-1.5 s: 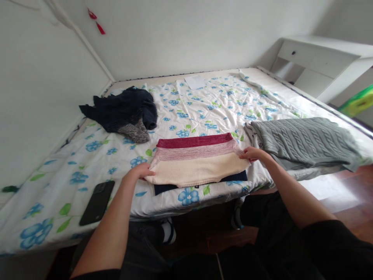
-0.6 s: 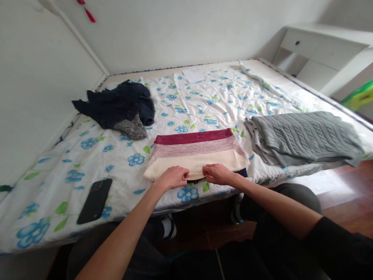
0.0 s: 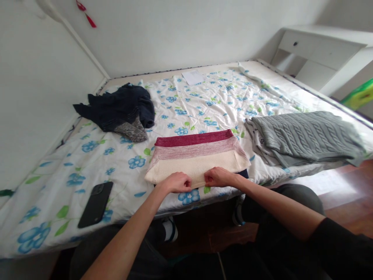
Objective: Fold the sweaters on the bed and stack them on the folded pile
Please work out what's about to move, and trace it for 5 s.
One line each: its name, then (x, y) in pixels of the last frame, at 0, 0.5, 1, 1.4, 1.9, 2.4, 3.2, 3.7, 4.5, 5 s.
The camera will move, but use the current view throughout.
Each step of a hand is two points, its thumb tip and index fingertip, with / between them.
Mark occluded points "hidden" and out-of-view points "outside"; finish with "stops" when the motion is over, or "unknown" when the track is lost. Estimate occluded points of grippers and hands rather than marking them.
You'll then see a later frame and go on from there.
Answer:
left hand: (188, 190)/(187, 191) (171, 152)/(170, 144) (173, 155)/(164, 143) (167, 158)/(164, 146) (170, 154)/(169, 144) (171, 153)/(167, 144) (172, 151)/(167, 143) (172, 149)/(169, 141) (167, 143)/(157, 138) (167, 144)/(157, 139)
right hand: (207, 184)/(208, 184) (206, 180)/(207, 182) (197, 160)/(193, 156) (165, 152)/(165, 144) (172, 152)/(171, 144) (223, 140)/(223, 134) (230, 132)/(233, 131) (205, 141)/(205, 135) (205, 141)/(205, 134) (174, 142)/(179, 133)

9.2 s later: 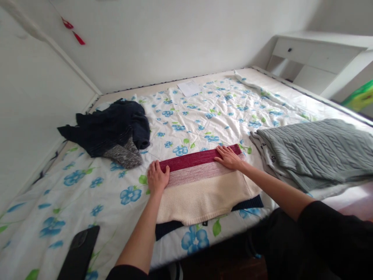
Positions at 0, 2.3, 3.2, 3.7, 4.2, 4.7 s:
left hand: (167, 167)/(157, 161) (155, 236)/(140, 242) (148, 210)/(141, 201) (148, 216)/(148, 209) (211, 221)/(213, 202) (206, 244)/(207, 215)
right hand: (215, 158)/(215, 148) (264, 201)/(261, 189) (246, 193)/(239, 190) (245, 207)/(237, 203) (221, 222)/(209, 200) (223, 224)/(213, 209)

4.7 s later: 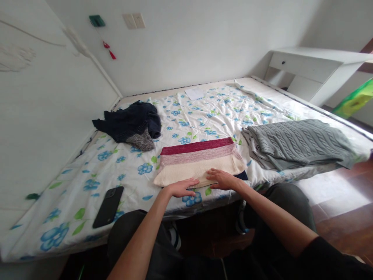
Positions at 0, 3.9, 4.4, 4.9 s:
cream, pink and burgundy striped sweater: (200, 163) (303, 120) (296, 139) (296, 139)
left hand: (197, 196)/(200, 184) (269, 129)/(266, 131) (165, 181)/(159, 181) (159, 180)/(156, 178)
right hand: (211, 189)/(205, 180) outside (271, 165)/(269, 164) (212, 170)/(210, 171)

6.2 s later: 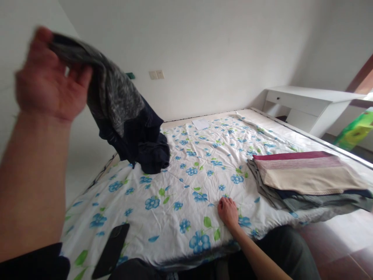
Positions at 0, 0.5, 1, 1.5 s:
navy sweater with speckled gray top: hidden (215, 244) (213, 237) (209, 233)
right hand: (222, 203)/(220, 205) (229, 202)/(229, 204) (236, 201)/(235, 202) (215, 232)/(212, 229)

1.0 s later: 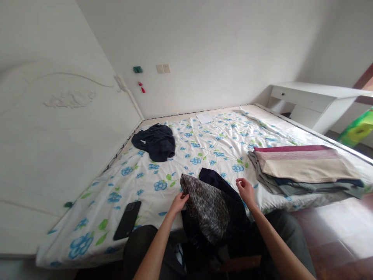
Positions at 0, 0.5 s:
left hand: (191, 193)/(188, 193) (182, 184)/(182, 188)
right hand: (234, 182)/(233, 184) (215, 206)/(212, 204)

